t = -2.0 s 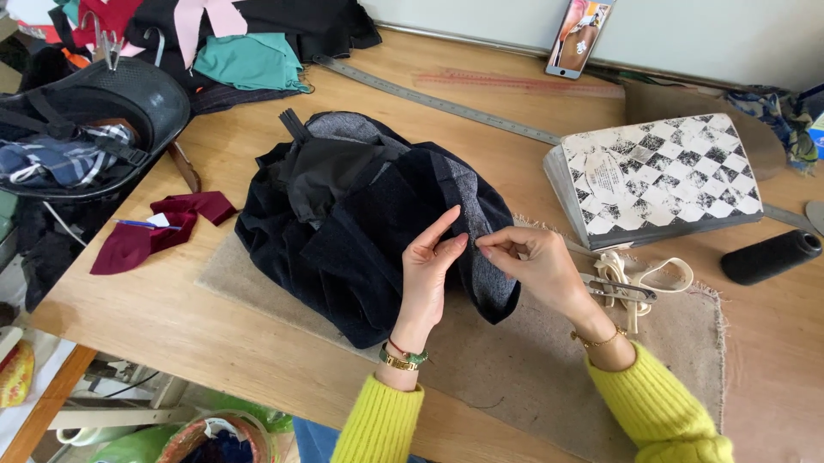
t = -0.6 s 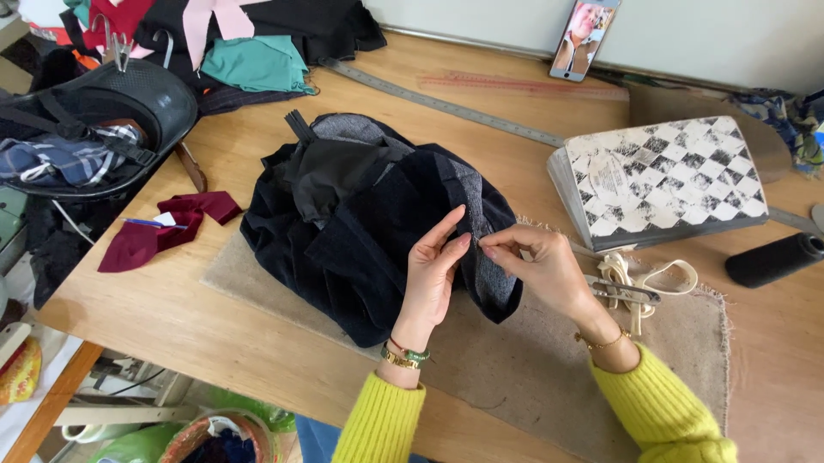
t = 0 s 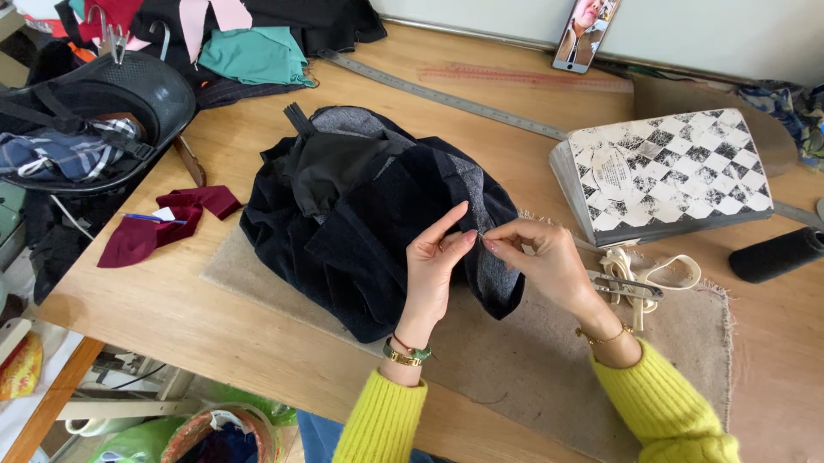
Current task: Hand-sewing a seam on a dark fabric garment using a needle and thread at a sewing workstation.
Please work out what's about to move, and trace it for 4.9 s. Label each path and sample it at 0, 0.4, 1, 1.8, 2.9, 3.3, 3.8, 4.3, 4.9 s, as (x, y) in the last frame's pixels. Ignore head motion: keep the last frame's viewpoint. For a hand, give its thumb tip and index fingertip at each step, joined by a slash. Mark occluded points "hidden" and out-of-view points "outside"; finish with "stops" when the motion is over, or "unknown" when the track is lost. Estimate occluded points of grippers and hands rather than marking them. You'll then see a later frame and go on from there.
sewing needle with dark thread: (480, 235) (478, 234) (672, 181) (473, 245) (473, 244) (471, 246) (478, 239) (645, 174) (531, 202)
left hand: (475, 239)/(462, 208) (480, 241)/(479, 212) (460, 232)/(450, 206) (464, 242)/(455, 208) (469, 239)/(456, 209) (470, 235)/(454, 201) (477, 246)/(477, 211) (465, 238)/(458, 208) (463, 233)/(464, 215)
right hand: (490, 246)/(483, 236) (484, 235)/(482, 224) (668, 177)/(667, 181) (481, 256)/(473, 252) (481, 256)/(473, 254) (479, 256)/(471, 253) (482, 240)/(479, 233) (639, 169)/(640, 171) (540, 202)/(535, 201)

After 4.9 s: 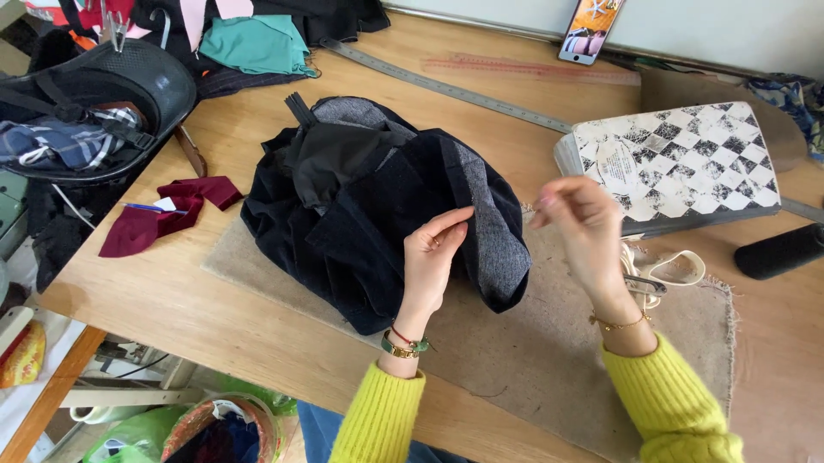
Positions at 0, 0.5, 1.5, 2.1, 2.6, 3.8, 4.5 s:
sewing needle with dark thread: (538, 194) (480, 224) (478, 229) (481, 229) (488, 223) (489, 230) (476, 238)
right hand: (547, 195)/(542, 193) (492, 238)/(486, 226) (490, 240)/(482, 229) (489, 239)/(484, 230) (496, 225)/(491, 220) (494, 246)/(487, 237) (482, 248)/(476, 245)

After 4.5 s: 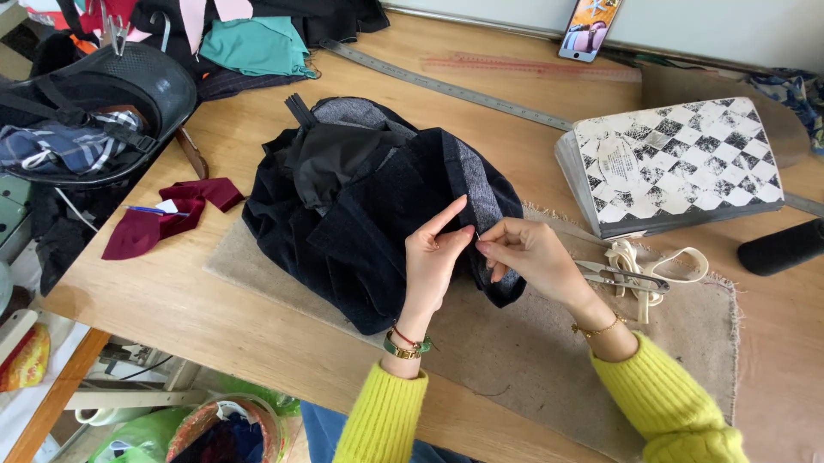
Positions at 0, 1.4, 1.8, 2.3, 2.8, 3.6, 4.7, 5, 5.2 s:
sewing needle with dark thread: (476, 237) (558, 189) (665, 165) (647, 169) (631, 166) (531, 204) (547, 182) (541, 180) (505, 203)
left hand: (469, 233)/(460, 202) (479, 232)/(472, 200) (476, 234)/(470, 204) (476, 234)/(483, 221) (484, 235)/(473, 206) (471, 200)/(456, 158) (482, 237)/(469, 191) (478, 227)/(469, 192) (477, 223)/(468, 191)
right hand: (482, 247)/(477, 244) (557, 191)/(551, 192) (662, 165)/(663, 167) (648, 171)/(647, 176) (637, 168)/(633, 171) (535, 203)/(531, 202) (550, 187)/(551, 184) (541, 194)/(539, 189) (513, 223)/(512, 211)

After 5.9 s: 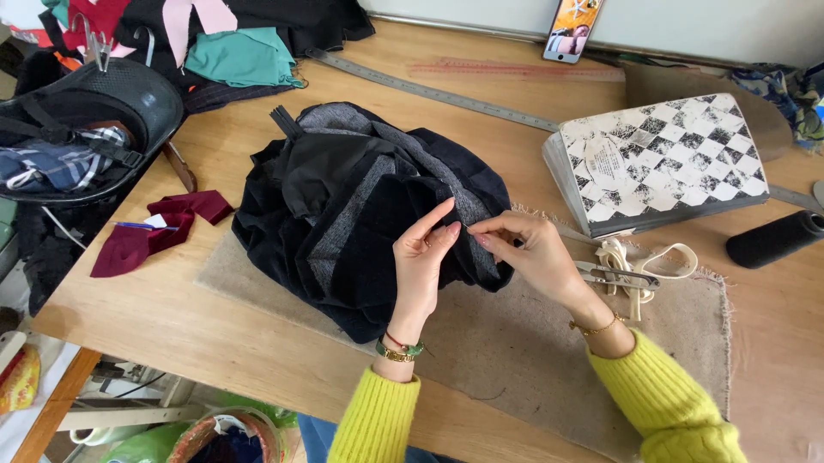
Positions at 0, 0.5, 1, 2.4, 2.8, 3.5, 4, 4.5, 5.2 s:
sewing needle with dark thread: (466, 228) (468, 227) (469, 229) (478, 233) (476, 225) (660, 159) (476, 226) (632, 143) (584, 154)
left hand: (459, 225)/(450, 196) (459, 229)/(448, 201) (460, 230)/(451, 202) (470, 235)/(463, 208) (474, 234)/(474, 209) (447, 223)/(436, 200) stops
right hand: (479, 239)/(469, 227) (481, 240)/(470, 229) (480, 237)/(471, 227) (481, 236)/(480, 228) (480, 230)/(479, 224) (661, 168)/(659, 170) (481, 239)/(475, 231) (628, 151)/(628, 153) (588, 159)/(582, 156)

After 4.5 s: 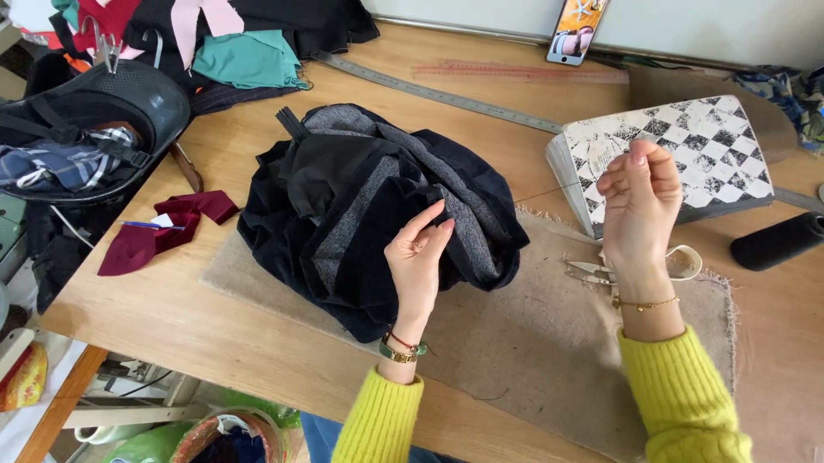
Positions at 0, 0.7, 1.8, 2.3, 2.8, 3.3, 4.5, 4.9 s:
sewing needle with dark thread: (635, 144) (587, 155) (465, 232) (465, 235) (472, 237) (490, 214) (479, 227) (472, 230)
left hand: (450, 225)/(443, 205) (450, 228)/(442, 202) (458, 232)/(448, 204) (461, 231)/(449, 201) (467, 237)/(454, 207) (467, 234)/(463, 203) (460, 225)/(439, 191) (462, 228)/(451, 202)
right hand: (631, 152)/(631, 155) (591, 161)/(585, 158) (473, 245)/(467, 233) (471, 248)/(465, 239) (473, 248)/(478, 229) (502, 215)/(497, 214) (490, 242)/(482, 229) (482, 240)/(473, 228)

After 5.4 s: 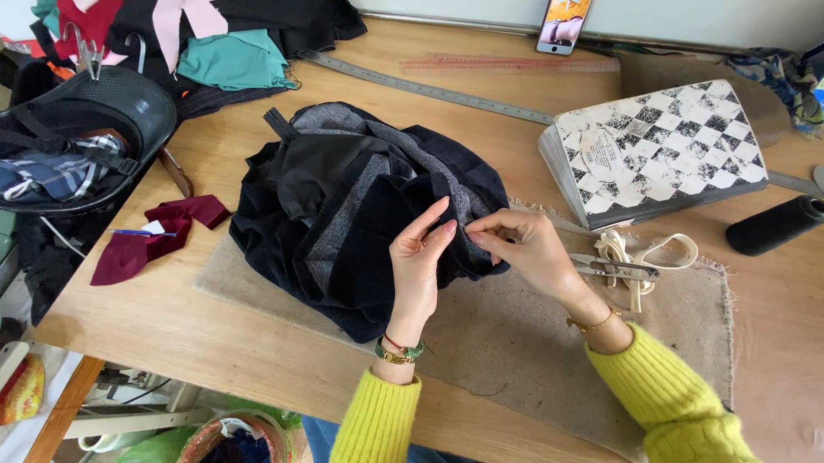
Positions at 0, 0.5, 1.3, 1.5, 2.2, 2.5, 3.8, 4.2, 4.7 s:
sewing needle with dark thread: (465, 228) (465, 227) (465, 227) (480, 216) (618, 151) (476, 216) (463, 236) (462, 240) (463, 228)
left hand: (456, 227)/(442, 200) (456, 228)/(443, 199) (464, 233)/(459, 207) (466, 229)/(460, 204) (450, 226)/(441, 204) (454, 233)/(442, 206) (455, 230)/(443, 202) (459, 229)/(443, 198) (461, 234)/(457, 205)
right hand: (474, 240)/(465, 226) (473, 238)/(465, 226) (470, 236)/(466, 218) (482, 222)/(481, 218) (607, 156)/(604, 156) (487, 237)/(476, 222) (470, 250)/(462, 244) (466, 249)/(460, 243) (465, 236)/(463, 222)

